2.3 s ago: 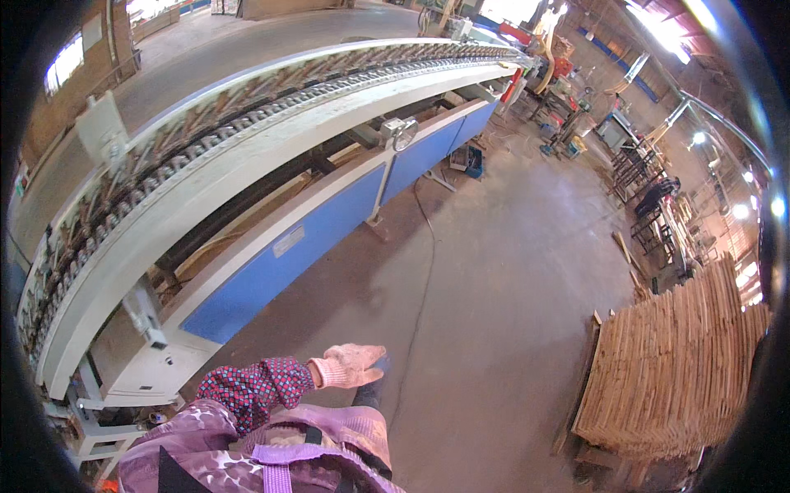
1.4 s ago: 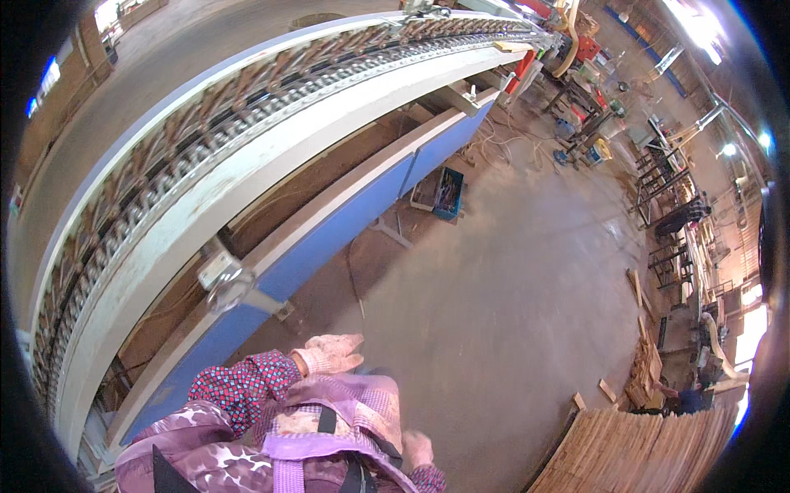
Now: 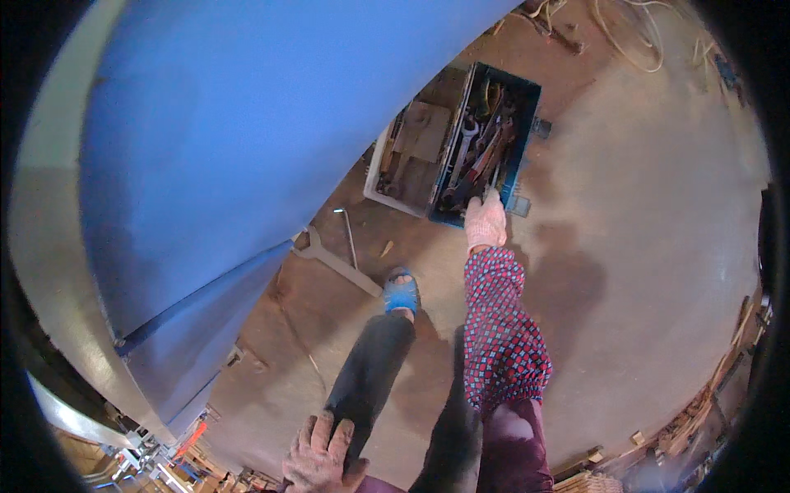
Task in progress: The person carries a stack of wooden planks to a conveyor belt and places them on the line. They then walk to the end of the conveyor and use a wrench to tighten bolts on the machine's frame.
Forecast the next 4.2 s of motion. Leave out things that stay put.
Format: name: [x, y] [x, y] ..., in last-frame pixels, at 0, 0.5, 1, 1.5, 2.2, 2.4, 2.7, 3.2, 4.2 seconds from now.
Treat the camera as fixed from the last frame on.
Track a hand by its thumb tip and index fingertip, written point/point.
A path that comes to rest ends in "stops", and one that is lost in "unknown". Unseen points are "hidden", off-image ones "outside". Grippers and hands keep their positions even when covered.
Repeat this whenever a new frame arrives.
silver open-end wrench: [463, 150] [463, 150] [461, 149] [481, 168] outside outside outside outside [192, 487]
left hand: [361, 461]/[347, 421] [395, 467]/[376, 421] [401, 462]/[382, 414] [415, 454]/[398, 410] outside outside outside outside [191, 481]/[191, 476]
right hand: [478, 198]/[487, 193] [467, 181]/[479, 178] [451, 178]/[462, 168] [456, 179]/[458, 175] outside outside outside outside [200, 488]/[204, 488]

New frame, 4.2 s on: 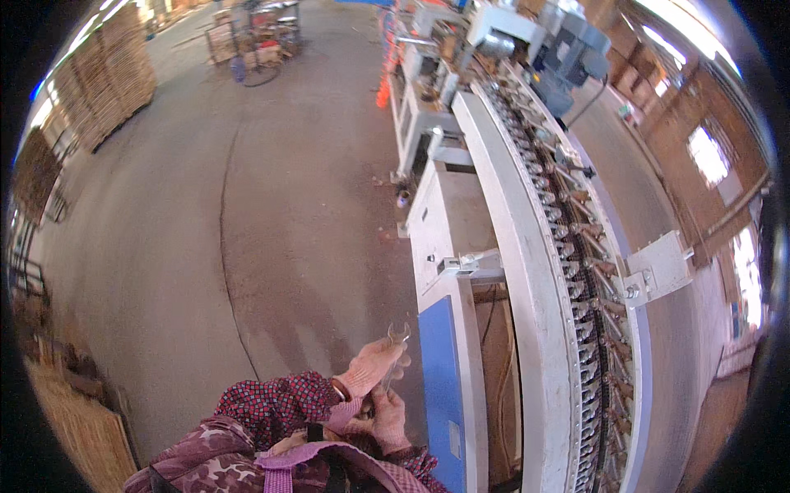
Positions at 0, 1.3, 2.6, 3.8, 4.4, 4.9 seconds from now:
silver open-end wrench: [391, 362] [418, 263] [422, 232] [437, 167] [432, 172] [432, 179]
steel adjusting bolt with nut: hidden hidden [431, 131] [436, 135] [426, 150] [421, 153]
left hand: [400, 348]/[404, 350] [441, 254]/[433, 267] [420, 208]/[416, 220] [432, 143]/[433, 140] [441, 176]/[441, 182] [448, 175]/[446, 187]
right hand: [373, 386]/[364, 394] [402, 258]/[392, 267] [404, 232]/[395, 235] [434, 179]/[436, 188] [432, 174]/[432, 179] [428, 188]/[432, 195]

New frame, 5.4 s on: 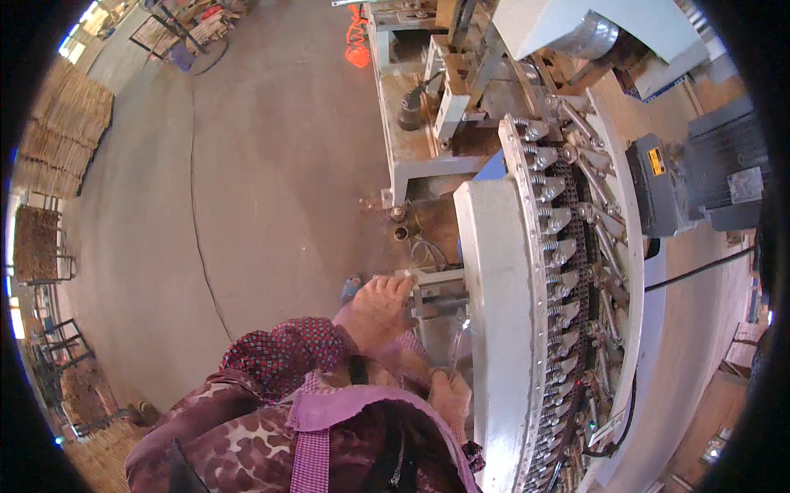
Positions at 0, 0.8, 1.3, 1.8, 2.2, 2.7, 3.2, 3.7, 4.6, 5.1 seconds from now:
silver open-end wrench: [458, 351] [421, 387] [393, 427] outside outside outside outside outside outside outside
left hand: [416, 318]/[415, 280] [409, 302]/[408, 287] [407, 288]/[406, 285] [394, 289]/[395, 276] [394, 467]/[389, 456] outside outside outside outside outside
right hand: [438, 375]/[433, 376] [398, 395]/[394, 390] [360, 433]/[359, 428] outside/[343, 491] outside outside outside outside outside outside

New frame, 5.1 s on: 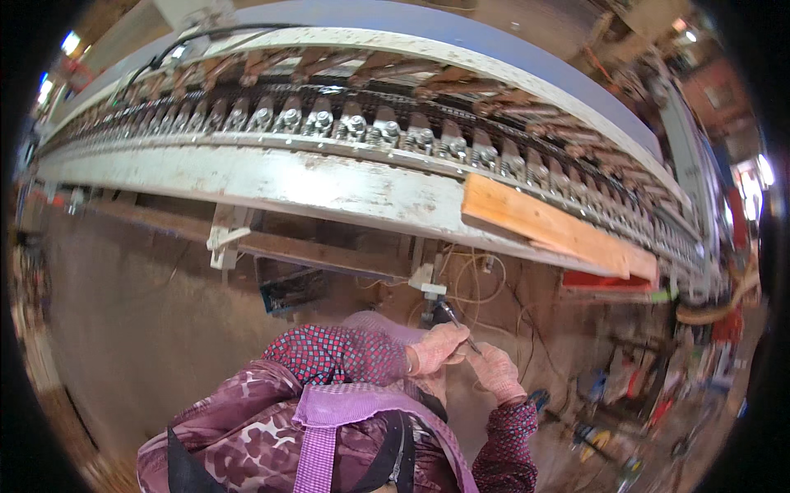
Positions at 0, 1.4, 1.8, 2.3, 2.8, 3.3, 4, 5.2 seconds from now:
silver open-end wrench: [462, 330] [459, 299] [509, 282] [497, 291] [493, 305] [487, 312] stops
steel adjusting bolt with nut: [438, 304] [437, 291] [429, 299] [415, 295] stops
left hand: [465, 333]/[464, 341] [480, 274]/[481, 271] [453, 301]/[423, 286] [410, 310]/[403, 301] [433, 300]/[416, 295] [427, 303]/[416, 294] [430, 298]/[418, 291] [431, 297]/[420, 289]
right hand: [469, 354]/[472, 351] [474, 300]/[482, 295] [510, 310]/[505, 315] [507, 319]/[512, 328] [495, 330]/[497, 338] [485, 342]/[483, 346] [484, 345]/[483, 342] [487, 339]/[481, 339]

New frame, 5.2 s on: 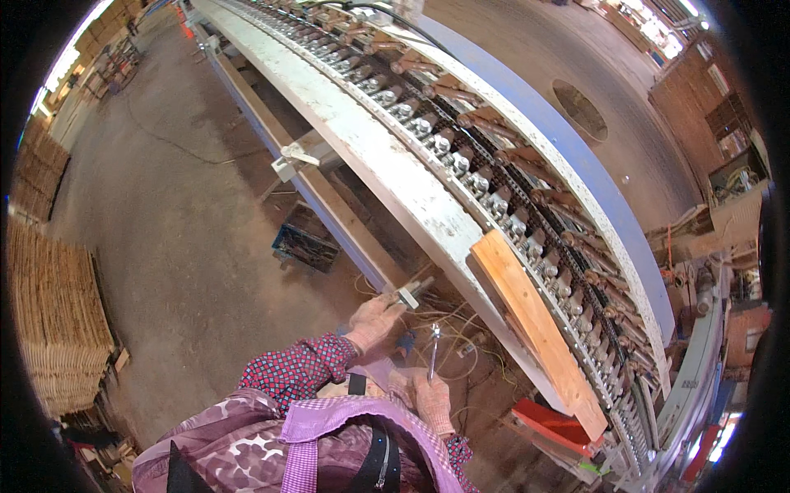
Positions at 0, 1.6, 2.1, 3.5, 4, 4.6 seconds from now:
silver open-end wrench: [433, 354] [324, 273] [325, 245] [339, 251] [334, 240] [320, 238]
white locking lever: [300, 155] [303, 166] [297, 170] hidden [309, 178] [314, 180]
left hand: [403, 309]/[400, 300] [328, 183]/[323, 193] [312, 191]/[316, 196] [318, 151]/[312, 145] [320, 152]/[320, 148] [321, 156]/[322, 154]
right hand: [418, 375]/[414, 376] [305, 288]/[302, 302] [308, 256]/[304, 267] [321, 261]/[320, 272] [317, 253]/[314, 263] [305, 250]/[303, 260]

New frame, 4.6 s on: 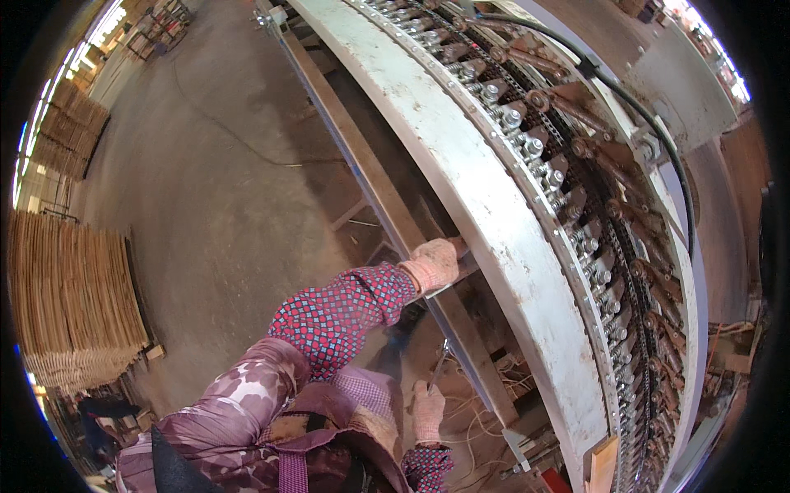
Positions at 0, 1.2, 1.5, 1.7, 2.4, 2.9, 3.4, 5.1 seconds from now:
silver open-end wrench: [437, 367] [280, 200] [244, 122] [227, 97] [227, 33] [264, 30] stops
chrome handwheel: [263, 21] [263, 21] [263, 21] [263, 21] [263, 21] [265, 35] [265, 39] [262, 43]
left hand: [456, 268]/[453, 254] [264, 161]/[269, 152] [240, 121]/[250, 128] [229, 93]/[239, 105] [228, 30]/[235, 35] [266, 29]/[275, 23] [266, 28]/[268, 26] [265, 30]/[267, 33]
right hand: [420, 383]/[415, 391] [268, 216]/[270, 233] [236, 145]/[246, 151] [219, 110]/[231, 116] [244, 54]/[247, 59] [283, 48]/[279, 47] [270, 59]/[273, 62] [261, 68]/[273, 64]

